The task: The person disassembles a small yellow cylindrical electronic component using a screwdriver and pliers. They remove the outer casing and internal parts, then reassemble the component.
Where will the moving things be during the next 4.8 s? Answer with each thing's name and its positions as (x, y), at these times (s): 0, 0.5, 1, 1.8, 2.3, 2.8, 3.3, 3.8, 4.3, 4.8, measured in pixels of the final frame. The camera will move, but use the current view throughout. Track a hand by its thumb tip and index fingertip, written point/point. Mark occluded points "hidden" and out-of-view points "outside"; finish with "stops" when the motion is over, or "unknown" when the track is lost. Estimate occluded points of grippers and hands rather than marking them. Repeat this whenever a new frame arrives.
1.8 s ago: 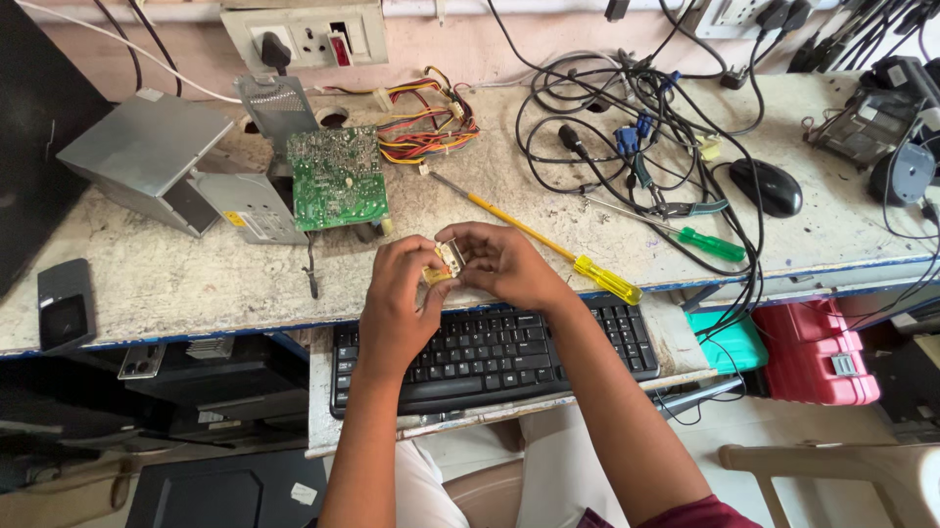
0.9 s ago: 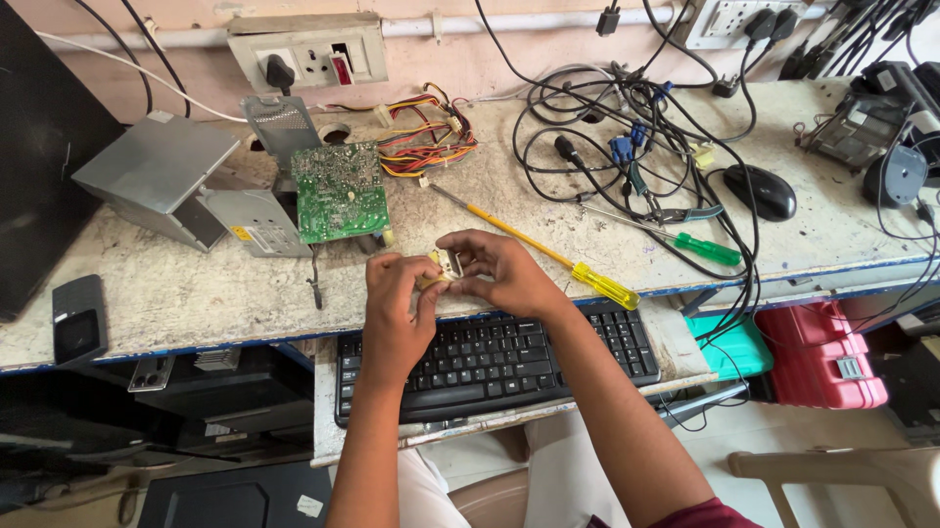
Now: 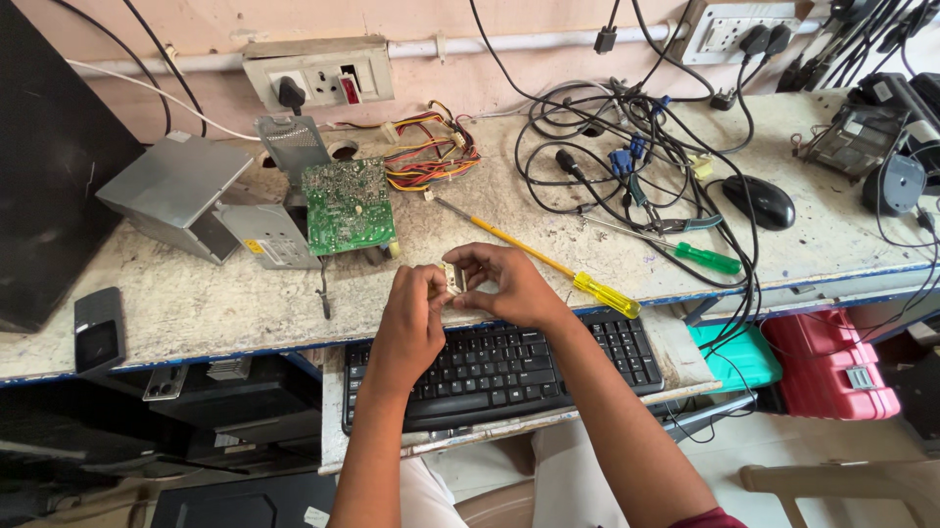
small yellow-taped transformer: (448, 279) (446, 278) (445, 287) (443, 289) (457, 267) (458, 275) (466, 272) (473, 256) (483, 253) (498, 248)
left hand: (438, 297)/(438, 285) (436, 294)/(422, 271) (427, 297)/(429, 289) (420, 282)/(416, 279) (431, 265)/(430, 240) (446, 266)/(426, 235) (439, 264)/(433, 258) (444, 249)/(446, 233) (468, 250)/(468, 247) (474, 246)/(484, 247)
right hand: (458, 306)/(448, 263) (457, 304)/(443, 259) (453, 308)/(436, 268) (453, 300)/(442, 270) (470, 274)/(456, 242) (468, 277)/(450, 247) (468, 276)/(460, 247) (482, 254)/(475, 229) (494, 236)/(475, 223) (512, 234)/(492, 229)

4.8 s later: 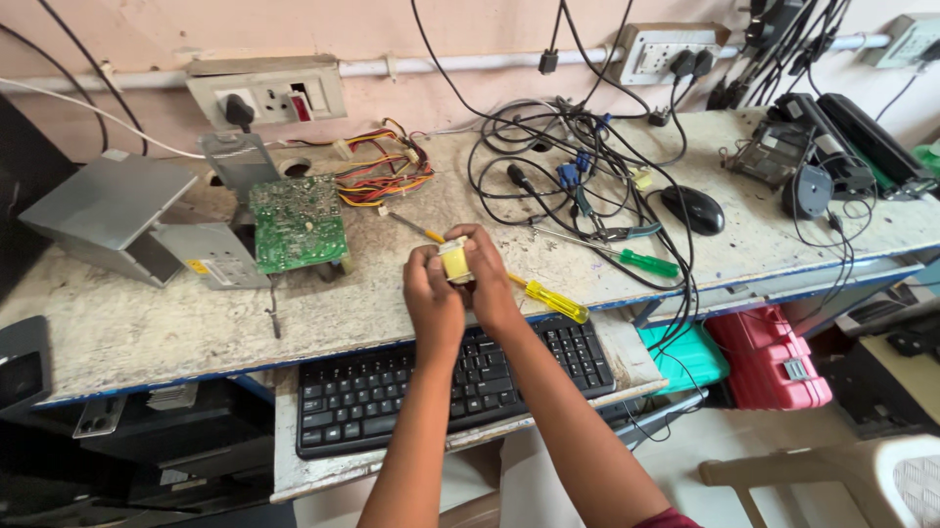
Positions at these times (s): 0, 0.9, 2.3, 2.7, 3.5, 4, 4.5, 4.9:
small yellow-taped transformer: (457, 261) (467, 269) (422, 283) (422, 282) (408, 289) (416, 281) (419, 283) (423, 287)
left hand: (433, 259)/(443, 260) (440, 285)/(459, 249) (392, 299)/(396, 287) (401, 278)/(402, 272) (378, 298)/(381, 289) (380, 272)/(385, 262) (428, 311)/(405, 258) (437, 315)/(403, 273)
right hand: (470, 247)/(451, 242) (486, 214)/(443, 252) (422, 262)/(414, 264) (427, 260)/(413, 259) (403, 262)/(396, 265) (419, 263)/(408, 262) (422, 266)/(419, 254) (466, 260)/(469, 250)

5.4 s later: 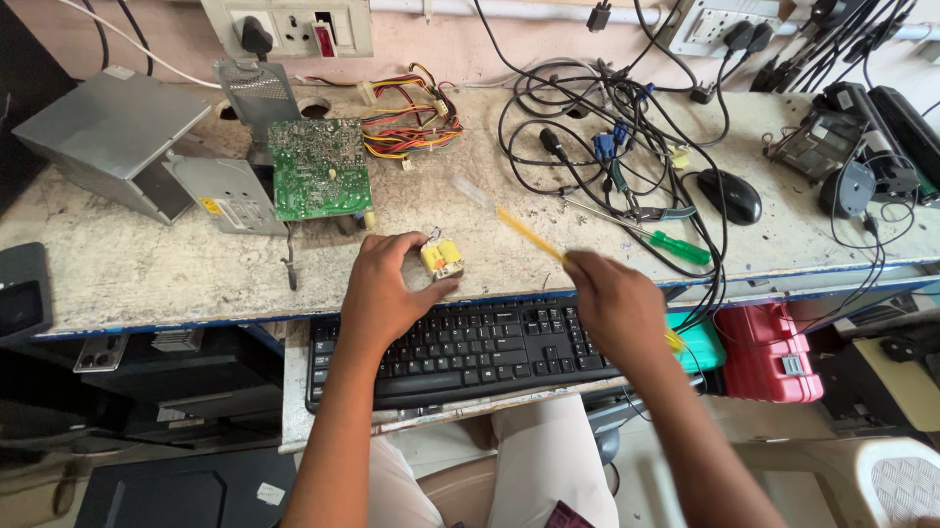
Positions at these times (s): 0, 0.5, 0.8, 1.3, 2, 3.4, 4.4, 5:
small yellow-taped transformer: (442, 260) (445, 257) (446, 257) (445, 256) (444, 253) (410, 269) (401, 249) (407, 252)
long yellow screwdriver: (566, 263) (589, 326) (588, 324) (611, 275) (598, 294) (483, 331) (500, 355) (505, 368)
left hand: (455, 289)/(424, 241) (464, 286)/(425, 227) (464, 287)/(434, 234) (462, 285)/(434, 234) (461, 287)/(432, 234) (364, 265)/(405, 242) (361, 238)/(403, 222) (356, 251)/(407, 226)
right hand: (572, 268)/(572, 259) (600, 333)/(583, 315) (593, 325)/(576, 310) (598, 273)/(578, 263) (595, 290)/(580, 284) (480, 332)/(474, 324) (508, 376)/(492, 329) (519, 367)/(511, 371)

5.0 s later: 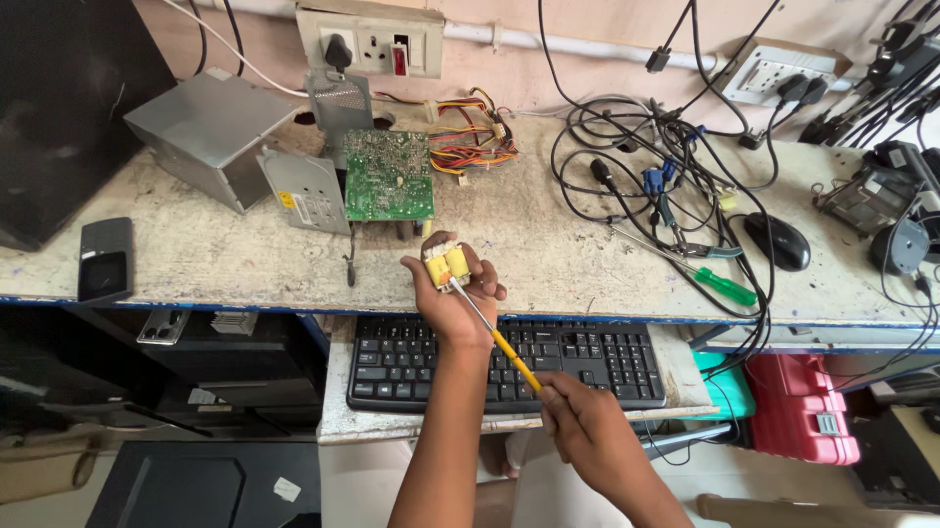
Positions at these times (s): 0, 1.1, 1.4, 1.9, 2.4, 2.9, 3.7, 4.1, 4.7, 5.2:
small yellow-taped transformer: (446, 265) (449, 268) (449, 269) (448, 266) (445, 258) (448, 256) (439, 251) (444, 250) (450, 243) (450, 236)
long yellow screwdriver: (538, 389) (522, 393) (516, 391) (528, 384) (522, 386) (531, 389) (525, 385) (524, 371) (531, 349) (544, 366)
left hand: (399, 259)/(450, 240) (409, 250)/(456, 242) (407, 253)/(453, 238) (406, 256)/(451, 239) (403, 246)/(445, 232) (408, 243)/(449, 231) (400, 244)/(441, 226) (405, 239)/(445, 226) (416, 233)/(451, 224) (423, 222)/(447, 216)
right hand: (546, 391)/(537, 395) (525, 395)/(514, 379) (521, 394)/(508, 377) (539, 412)/(518, 357) (520, 414)/(503, 351) (534, 426)/(511, 349) (523, 404)/(503, 344) (524, 400)/(499, 332) (528, 383)/(504, 313) (541, 380)/(517, 316)

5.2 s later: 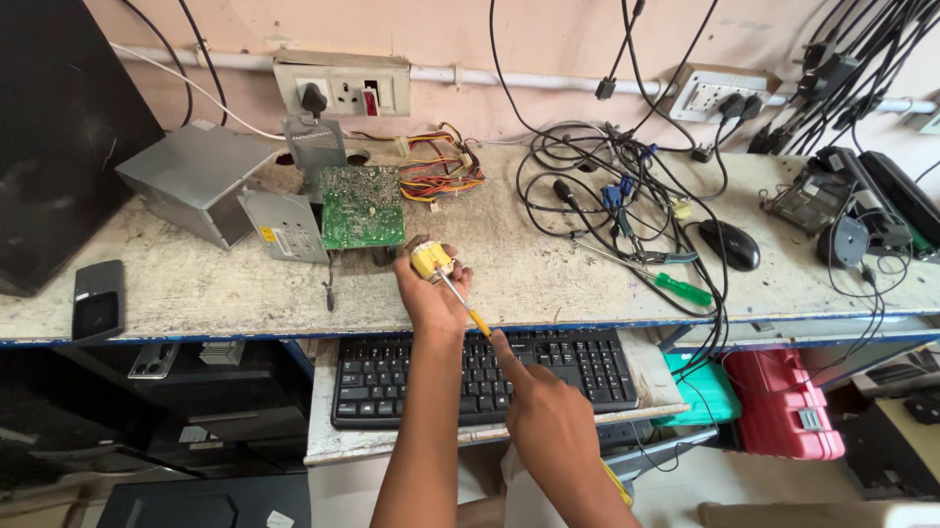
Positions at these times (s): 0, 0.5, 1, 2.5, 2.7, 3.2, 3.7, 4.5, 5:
small yellow-taped transformer: (430, 260) (435, 264) (443, 265) (440, 265) (442, 265) (444, 265) stops
left hand: (404, 248)/(427, 241) (403, 251)/(443, 248) (407, 251)/(449, 248) (416, 251)/(448, 249) (416, 250)/(450, 250) stops
right hand: (523, 392)/(495, 331) (533, 404)/(501, 338) (536, 405)/(503, 337) (537, 406)/(502, 337) (540, 410)/(505, 340) (529, 397)/(499, 327) (540, 406)/(507, 340) (541, 402)/(507, 339) (526, 398)/(507, 334)

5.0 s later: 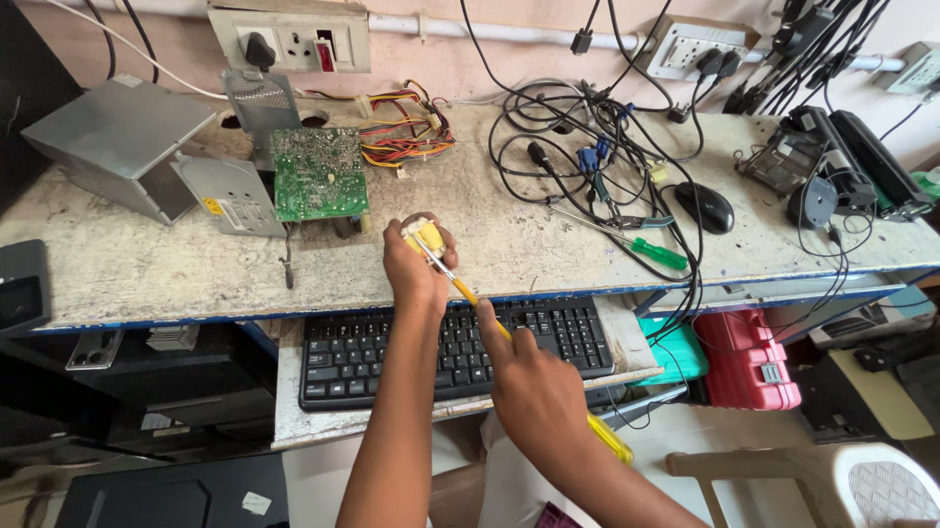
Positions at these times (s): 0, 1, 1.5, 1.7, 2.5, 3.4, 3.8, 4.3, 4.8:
small yellow-taped transformer: (423, 238) (412, 236) (417, 236) (410, 235) (407, 242) (441, 217) (440, 218) (440, 220) (444, 211)
long yellow screwdriver: (511, 339) (513, 347) (505, 334) (514, 308) (486, 215) stops
left hand: (392, 222)/(429, 220) (385, 222)/(420, 218) (387, 222)/(423, 219) (371, 219)/(411, 212) (354, 224)/(401, 218) (432, 237)/(424, 226) (429, 232)/(418, 230) (428, 229)/(416, 218) (435, 231)/(423, 216)
right hand: (504, 367)/(484, 304) (518, 374)/(483, 310) (507, 370)/(476, 302) (516, 320)/(493, 278) (425, 232)/(411, 221) (444, 227)/(455, 222) (440, 224)/(458, 221) (442, 222)/(456, 222) (448, 214)/(459, 214)

